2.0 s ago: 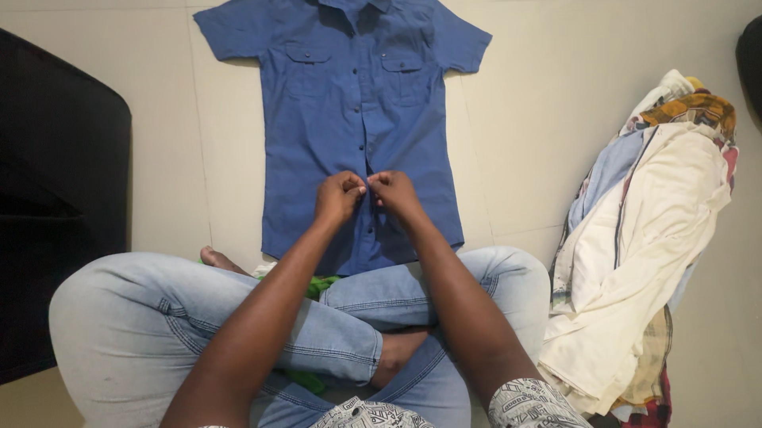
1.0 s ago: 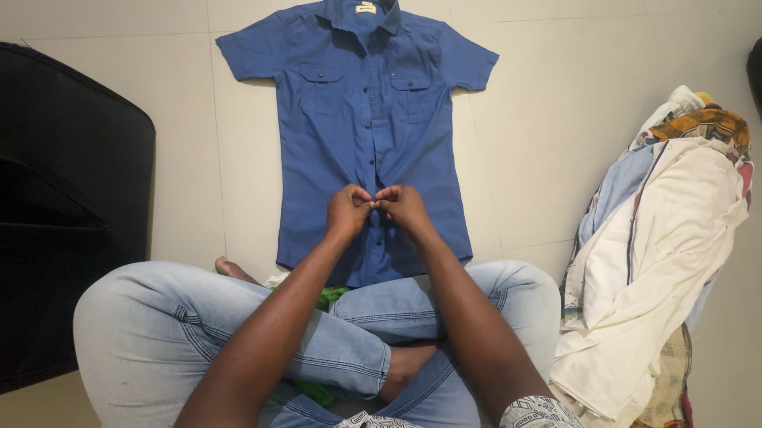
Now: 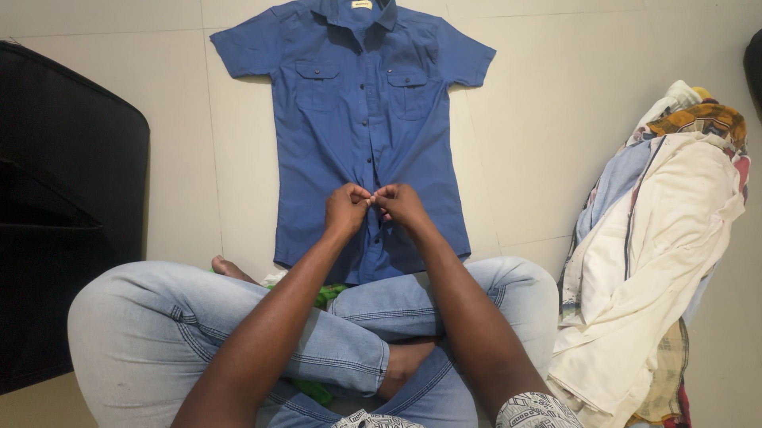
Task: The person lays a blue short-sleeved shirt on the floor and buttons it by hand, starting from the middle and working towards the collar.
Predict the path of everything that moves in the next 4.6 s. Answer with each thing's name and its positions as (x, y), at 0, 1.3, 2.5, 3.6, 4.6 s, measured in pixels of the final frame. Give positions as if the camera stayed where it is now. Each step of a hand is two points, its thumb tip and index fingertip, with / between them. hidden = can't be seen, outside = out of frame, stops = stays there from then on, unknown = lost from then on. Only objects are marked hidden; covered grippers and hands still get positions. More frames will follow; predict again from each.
right hand: (374, 197)/(373, 200) (376, 196)/(383, 182) (376, 196)/(387, 186) (374, 195)/(380, 185) (370, 196)/(372, 190)

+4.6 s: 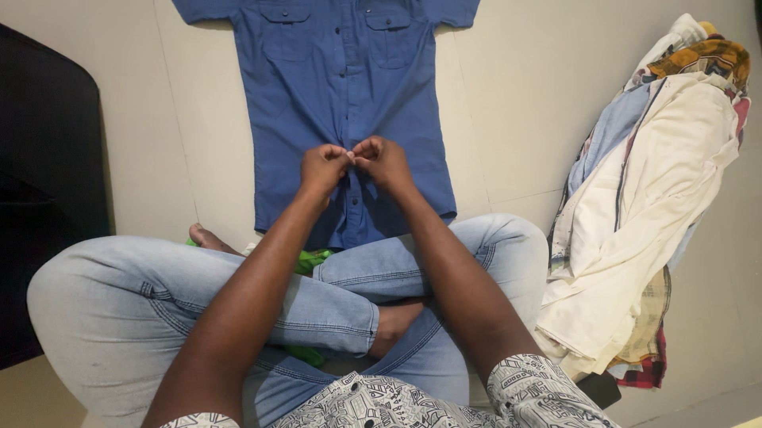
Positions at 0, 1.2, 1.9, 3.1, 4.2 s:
blue short-sleeved shirt: (346, 95) (345, 93) (346, 94) (347, 94) (343, 117)
left hand: (351, 154)/(349, 156) (345, 155)/(340, 145) (346, 157)/(336, 144) (347, 160)/(342, 148) (348, 231)/(310, 173)
right hand: (354, 159)/(356, 153) (351, 160)/(353, 151) (353, 164)/(355, 155) (358, 159)/(358, 154) (374, 214)/(382, 151)

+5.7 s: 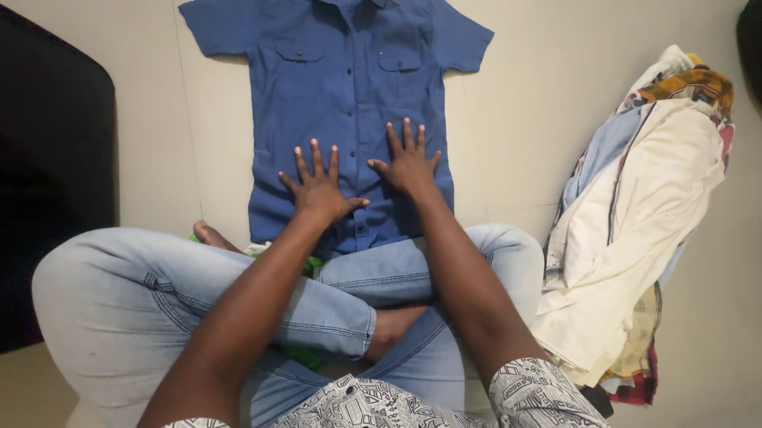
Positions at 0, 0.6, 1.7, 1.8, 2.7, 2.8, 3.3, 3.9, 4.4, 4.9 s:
left hand: (369, 200)/(332, 146) (350, 149)/(349, 145) (355, 153)/(353, 149) (355, 153)/(352, 150) (358, 145)/(352, 142) (357, 145)/(348, 137) (355, 148)/(348, 142) (355, 146)/(355, 142) stops
right hand: (369, 161)/(391, 124) (358, 154)/(368, 139) (371, 147)/(373, 132) (370, 149)/(371, 137) (362, 143)/(358, 146) (363, 143)/(359, 145) (367, 151)/(366, 136) (366, 145)/(377, 129) stops

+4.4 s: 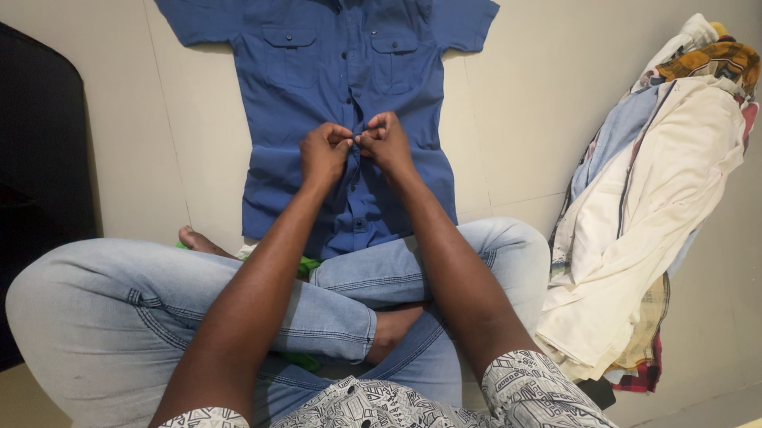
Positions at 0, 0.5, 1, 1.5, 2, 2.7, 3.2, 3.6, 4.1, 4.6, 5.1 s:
left hand: (349, 140)/(348, 134) (349, 140)/(347, 135) (347, 139)/(346, 135) (348, 140)/(346, 137) (346, 140)/(345, 137) (347, 134)/(345, 135) (343, 133)/(334, 123) (342, 134)/(333, 123) (345, 135)/(331, 121) (348, 138)/(336, 121) (344, 137)/(327, 117)
right hand: (360, 137)/(371, 124) (361, 136)/(373, 124) (358, 137)/(370, 128) (357, 137)/(368, 129) (354, 140)/(363, 128) (350, 140)/(360, 132) (350, 138)/(351, 132) (352, 140)/(352, 133) (353, 142)/(355, 135) (360, 138)/(360, 136) (354, 142)/(354, 133)

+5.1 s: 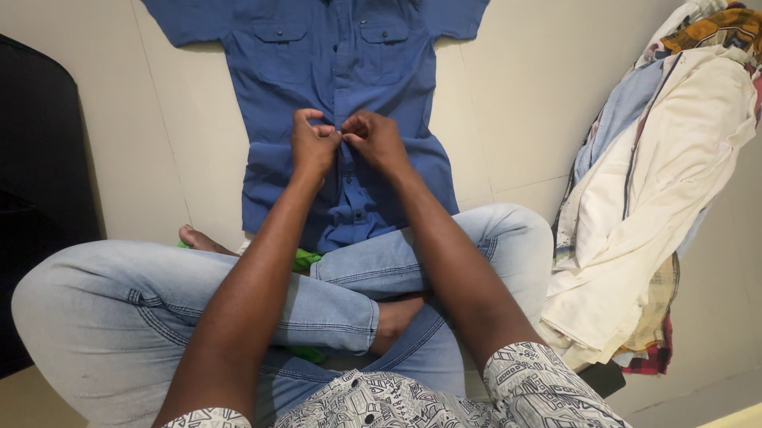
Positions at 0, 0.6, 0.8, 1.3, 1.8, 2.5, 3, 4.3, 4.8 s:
blue short-sleeved shirt: (341, 100) (341, 101) (340, 101) (340, 100) (340, 99) (330, 114) (331, 140) (336, 130) (337, 127)
left hand: (338, 133)/(319, 114) (341, 137)/(325, 115) (341, 135)/(325, 115) (339, 130)/(325, 112) (341, 132)/(327, 116) (343, 154)/(300, 120) (355, 181)/(311, 141) (332, 145)/(334, 142) (335, 144)/(333, 141)
right hand: (349, 138)/(348, 128) (355, 133)/(353, 130) (353, 132)/(351, 130) (350, 123)/(349, 123) (354, 138)/(353, 125) (376, 134)/(398, 94) (370, 171)/(387, 121) (348, 142)/(351, 122) (354, 136)/(351, 129)

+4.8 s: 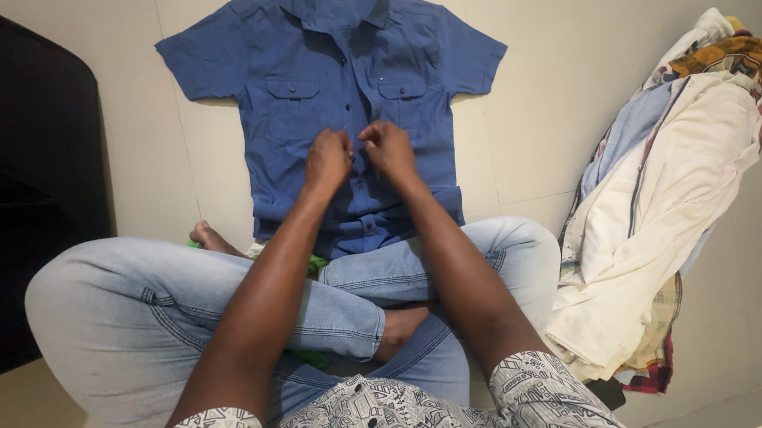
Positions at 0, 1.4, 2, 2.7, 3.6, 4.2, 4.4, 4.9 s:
left hand: (348, 150)/(347, 147) (349, 135)/(345, 129) (351, 133)/(348, 127) (353, 136)/(350, 127) stops
right hand: (367, 142)/(364, 136) (357, 136)/(357, 136) (366, 135)/(373, 113) (363, 134)/(378, 119) (366, 127)/(378, 119) (364, 127)/(376, 121) (362, 130)/(374, 121) (356, 130)/(370, 121)

